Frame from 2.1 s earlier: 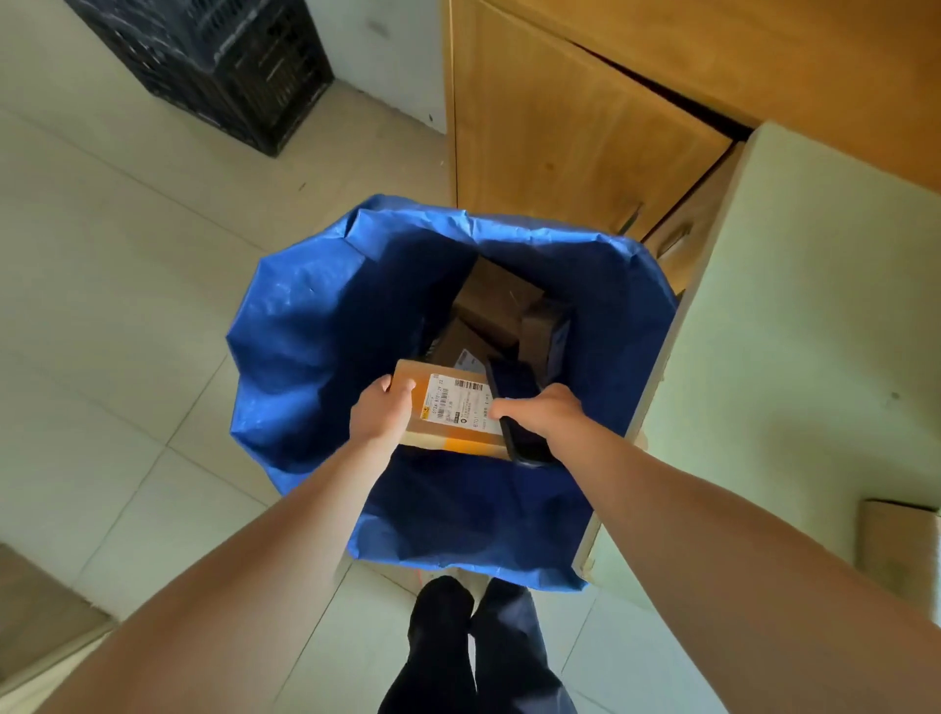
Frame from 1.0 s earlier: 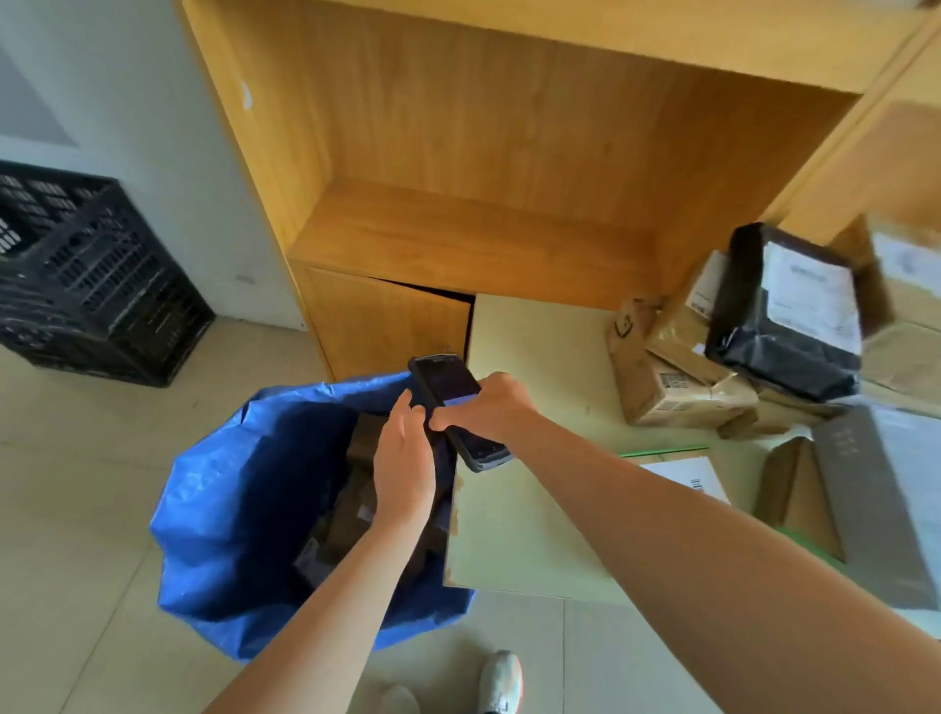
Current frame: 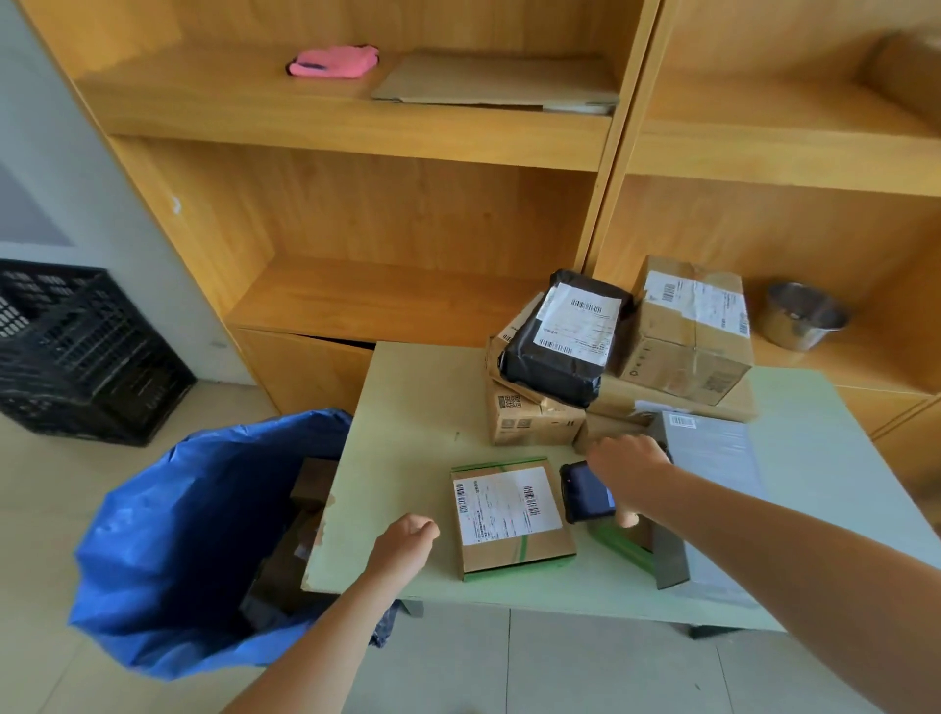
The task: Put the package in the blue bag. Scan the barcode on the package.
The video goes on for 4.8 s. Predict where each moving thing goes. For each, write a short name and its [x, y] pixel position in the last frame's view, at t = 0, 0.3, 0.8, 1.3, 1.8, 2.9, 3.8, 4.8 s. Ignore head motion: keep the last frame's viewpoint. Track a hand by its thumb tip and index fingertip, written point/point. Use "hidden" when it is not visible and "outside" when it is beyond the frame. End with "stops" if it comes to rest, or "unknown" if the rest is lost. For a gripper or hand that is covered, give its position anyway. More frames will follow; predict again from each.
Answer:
black handheld barcode scanner: [603, 490] [595, 483] [556, 497] [460, 479] [277, 496] [282, 518] [429, 452] [747, 493]
flat cardboard box with green edges: [509, 515] [509, 515] [509, 518] [413, 499] [229, 524] [261, 561] hidden hidden
left hand: [434, 529]/[438, 537] [443, 538]/[445, 534] [463, 523]/[471, 517] [352, 495]/[359, 482] [133, 533]/[167, 532] [189, 530]/[181, 526] [378, 435]/[386, 423] [707, 484]/[665, 466]
right hand: [618, 495]/[608, 464] [612, 491]/[602, 461] [531, 503]/[555, 507] [431, 487]/[456, 493] [242, 506]/[269, 507] [250, 517]/[300, 513] [412, 468]/[442, 452] [733, 507]/[744, 474]

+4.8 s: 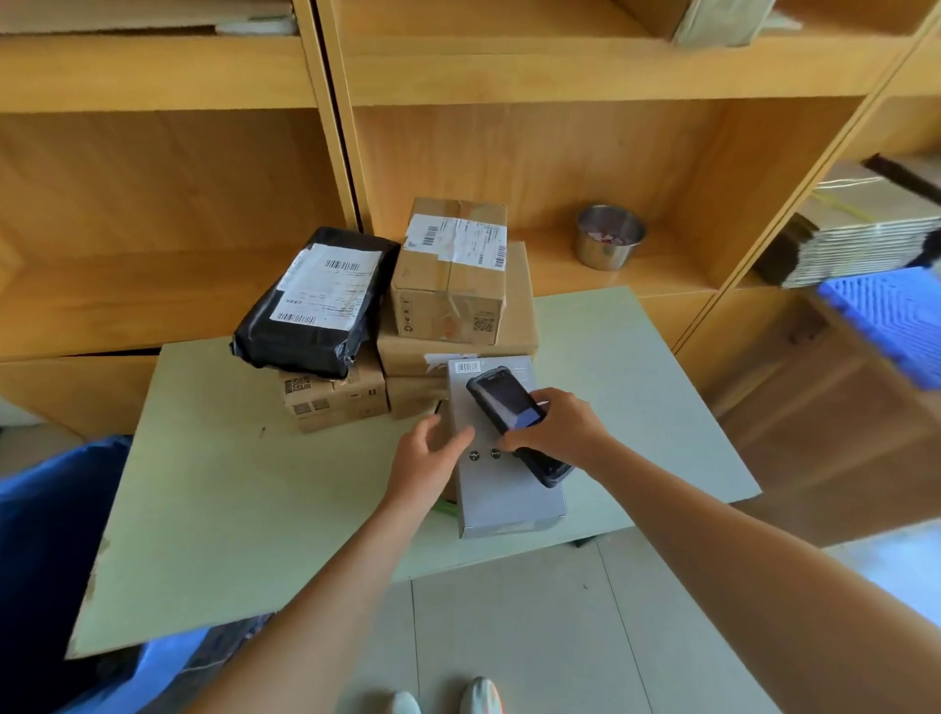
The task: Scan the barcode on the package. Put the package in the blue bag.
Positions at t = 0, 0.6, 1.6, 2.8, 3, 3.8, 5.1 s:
black handheld barcode scanner: [519, 425] [527, 401] [463, 421] [448, 482] [441, 470] [219, 525] [77, 576]
long grey product box: [500, 449] [483, 443] [414, 451] [387, 483] [387, 483] [174, 555] [85, 621]
left hand: [471, 428]/[446, 417] [436, 446]/[421, 419] [371, 426]/[366, 417] [305, 498]/[320, 508] [328, 495]/[340, 494] [80, 579]/[112, 587] outside
right hand: [501, 443]/[521, 406] [506, 405]/[519, 392] [443, 429]/[452, 432] [465, 508]/[458, 459] [426, 497]/[450, 468] [176, 549]/[198, 540] [26, 596]/[101, 559]

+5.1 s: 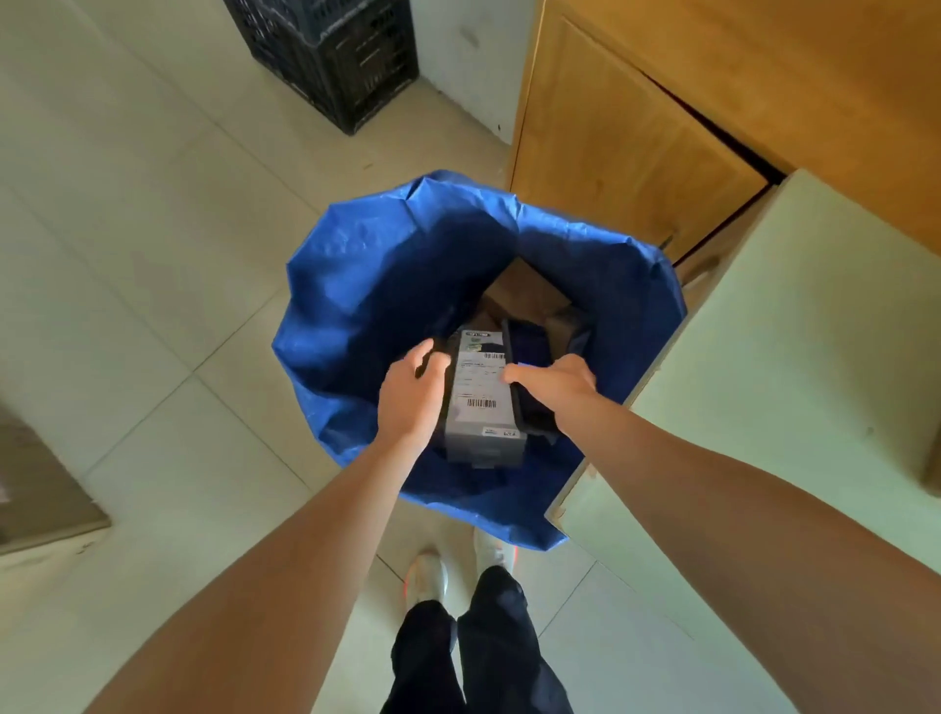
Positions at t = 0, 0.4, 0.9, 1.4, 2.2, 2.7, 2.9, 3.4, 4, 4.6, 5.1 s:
black handheld barcode scanner: [532, 378] [562, 358] [874, 468] outside outside outside outside outside outside outside outside
long grey product box: [484, 397] [496, 428] stops
left hand: [441, 355]/[439, 341] [466, 322]/[446, 282] [805, 407]/[749, 302] outside outside outside outside outside outside outside outside/[932, 625]
right hand: [500, 368]/[544, 369] [526, 345]/[575, 343] [835, 464]/[863, 471] outside outside outside outside outside outside outside outside

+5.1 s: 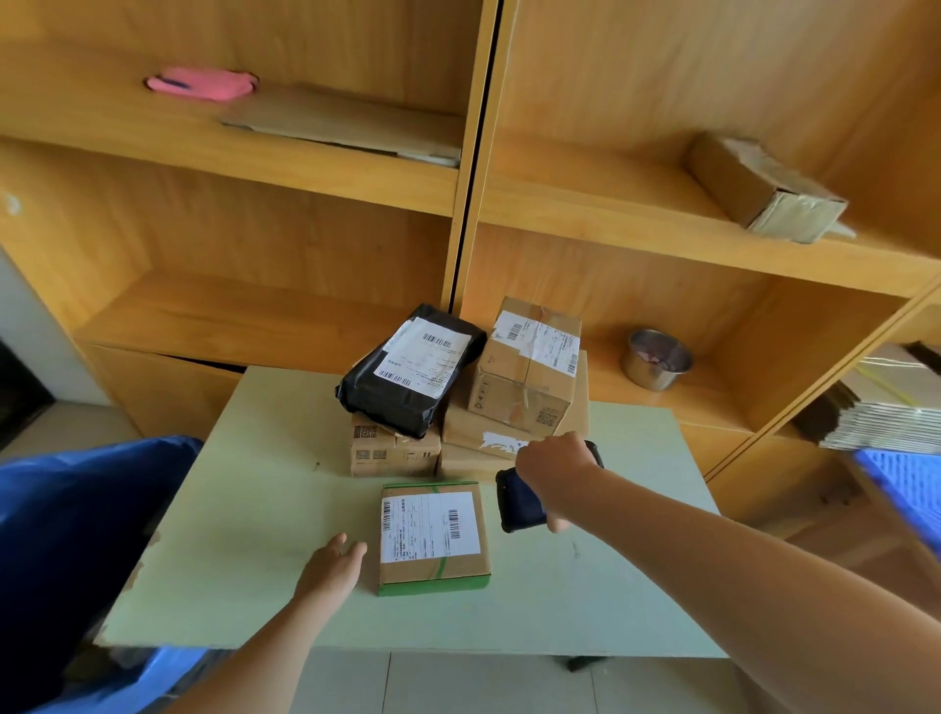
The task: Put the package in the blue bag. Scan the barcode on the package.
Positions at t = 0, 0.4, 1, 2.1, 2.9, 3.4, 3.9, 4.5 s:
black handheld barcode scanner: [541, 490] [509, 491] [476, 530] [87, 541] [103, 512] [80, 427] [259, 339] [501, 329]
cardboard box with green sides: [432, 537] [432, 537] [420, 533] [6, 568] [8, 543] hidden hidden hidden
left hand: [359, 545]/[342, 535] [342, 545]/[330, 538] [394, 536]/[387, 535] outside outside outside [129, 270]/[137, 247] [370, 276]/[363, 267]
right hand: [557, 505]/[545, 469] [495, 519]/[518, 488] [458, 535]/[467, 533] [48, 548]/[78, 552] [61, 518]/[110, 515] [37, 432]/[92, 427] [214, 344]/[266, 342] [490, 362]/[519, 327]

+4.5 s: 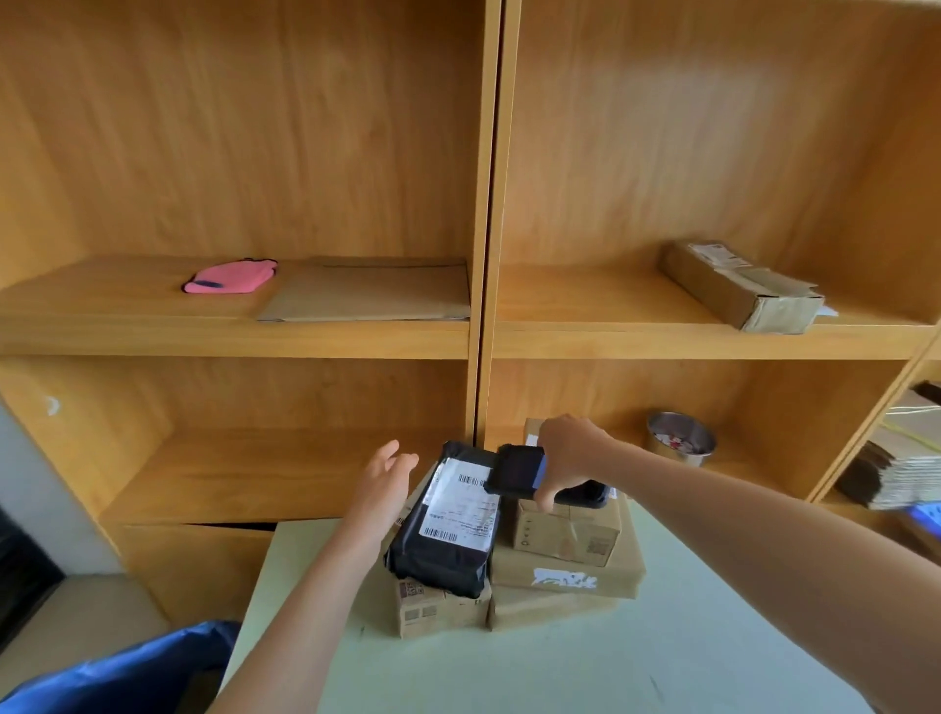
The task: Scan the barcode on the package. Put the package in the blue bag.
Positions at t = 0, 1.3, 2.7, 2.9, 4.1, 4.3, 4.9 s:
black handheld barcode scanner: [541, 474] [479, 503] [113, 694] outside [250, 537] [351, 498] [500, 482]
black plastic mailer package: [450, 517] [447, 522] outside outside outside outside hidden
left hand: [412, 452]/[400, 437] [433, 495]/[443, 502] outside outside [202, 496]/[195, 480] [296, 449]/[278, 431] [398, 459]/[381, 450]
right hand: [537, 512]/[558, 468] [453, 506]/[474, 502] outside outside [235, 552]/[270, 531] [323, 519]/[360, 495] [513, 511]/[511, 463]

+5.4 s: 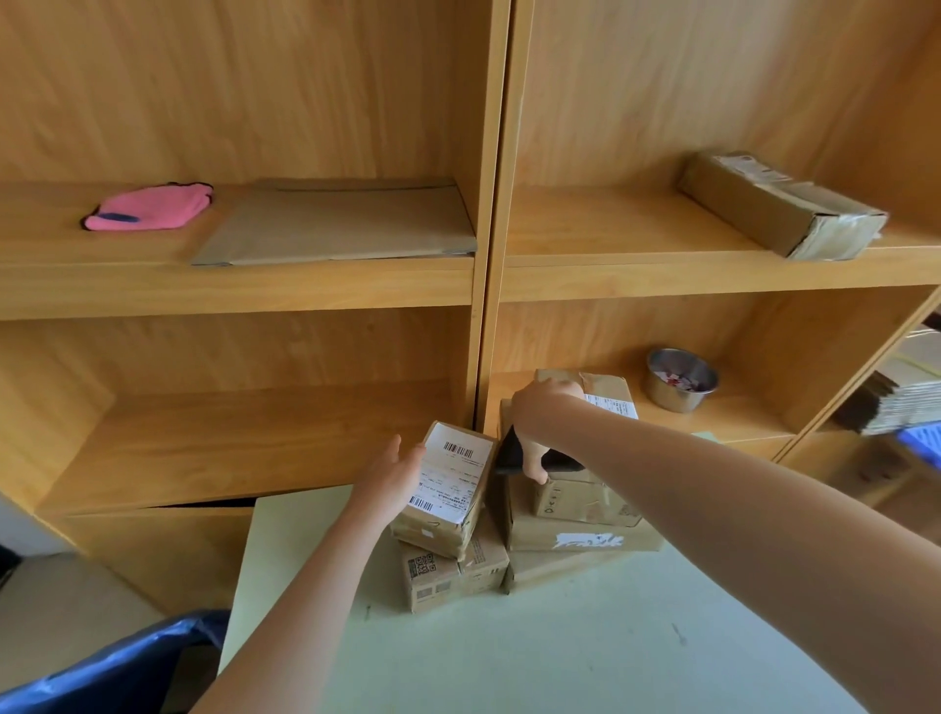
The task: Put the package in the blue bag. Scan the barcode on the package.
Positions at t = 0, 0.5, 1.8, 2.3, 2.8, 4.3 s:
black handheld barcode scanner: [529, 453] [482, 459] [113, 615] outside outside [458, 466]
small taped cardboard box with white label: [443, 487] [440, 486] [58, 684] outside outside hidden
left hand: [424, 442]/[398, 433] [427, 457]/[418, 447] outside/[10, 694] outside outside [388, 435]/[385, 426]
right hand: [537, 475]/[536, 421] [455, 460]/[482, 466] [58, 634]/[109, 630] outside outside [446, 496]/[470, 459]

